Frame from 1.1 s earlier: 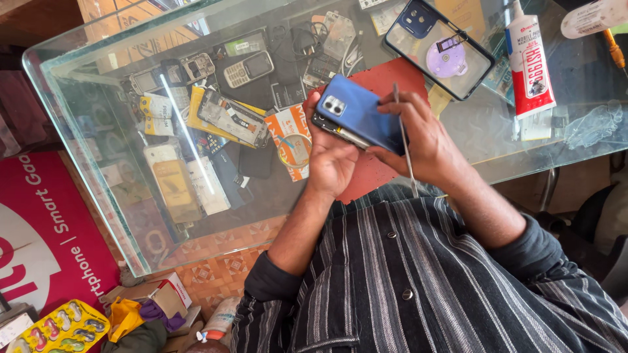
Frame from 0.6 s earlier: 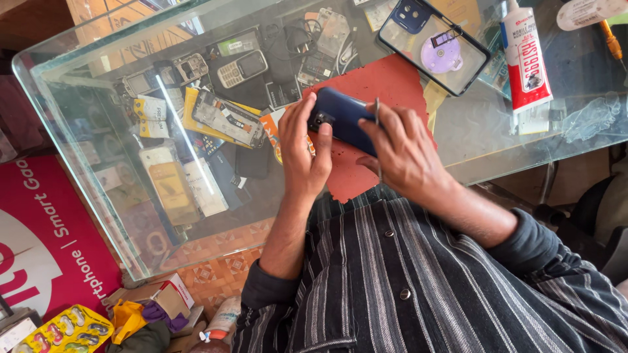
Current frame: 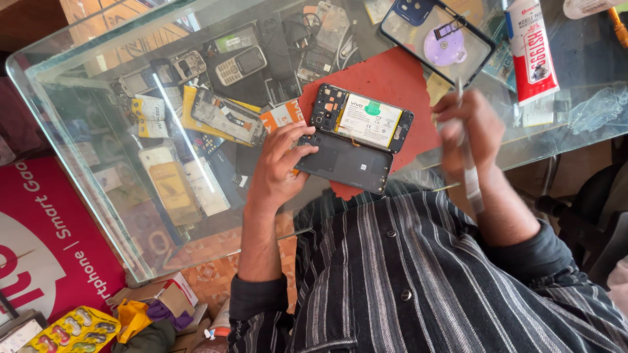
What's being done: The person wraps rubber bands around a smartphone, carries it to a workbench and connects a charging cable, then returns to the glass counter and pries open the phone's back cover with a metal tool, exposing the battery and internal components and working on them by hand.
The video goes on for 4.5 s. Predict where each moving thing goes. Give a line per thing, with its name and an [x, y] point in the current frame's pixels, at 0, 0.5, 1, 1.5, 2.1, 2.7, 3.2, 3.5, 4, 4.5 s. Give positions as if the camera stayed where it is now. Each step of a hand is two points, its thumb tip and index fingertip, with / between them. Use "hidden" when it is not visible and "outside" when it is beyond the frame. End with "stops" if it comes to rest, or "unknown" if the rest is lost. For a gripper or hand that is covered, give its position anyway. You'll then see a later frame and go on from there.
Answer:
blue phone back cover: [343, 162] [341, 158] [340, 159] [360, 158] stops
metal pry tool: [468, 152] [428, 146] [426, 145] [431, 123] [498, 105] stops
orange screwdriver: [619, 28] [619, 28] [619, 28] [619, 28] [619, 28] [605, 29] [622, 102] [358, 127] [348, 130] hidden
left hand: [313, 168]/[313, 150] [328, 158]/[304, 114] [310, 150]/[290, 125] [316, 158]/[309, 149] [320, 141]/[307, 122] [313, 116]/[320, 91] [313, 118]/[319, 99] [326, 122]/[322, 97] stops
right hand: [420, 128]/[433, 119] [395, 165]/[406, 113] [396, 158]/[402, 112] [406, 134]/[400, 91] [504, 96]/[490, 85] [617, 54]/[614, 42] [574, 102]/[584, 91] [361, 131]/[384, 111] [356, 133]/[360, 121] [348, 149]/[342, 147]

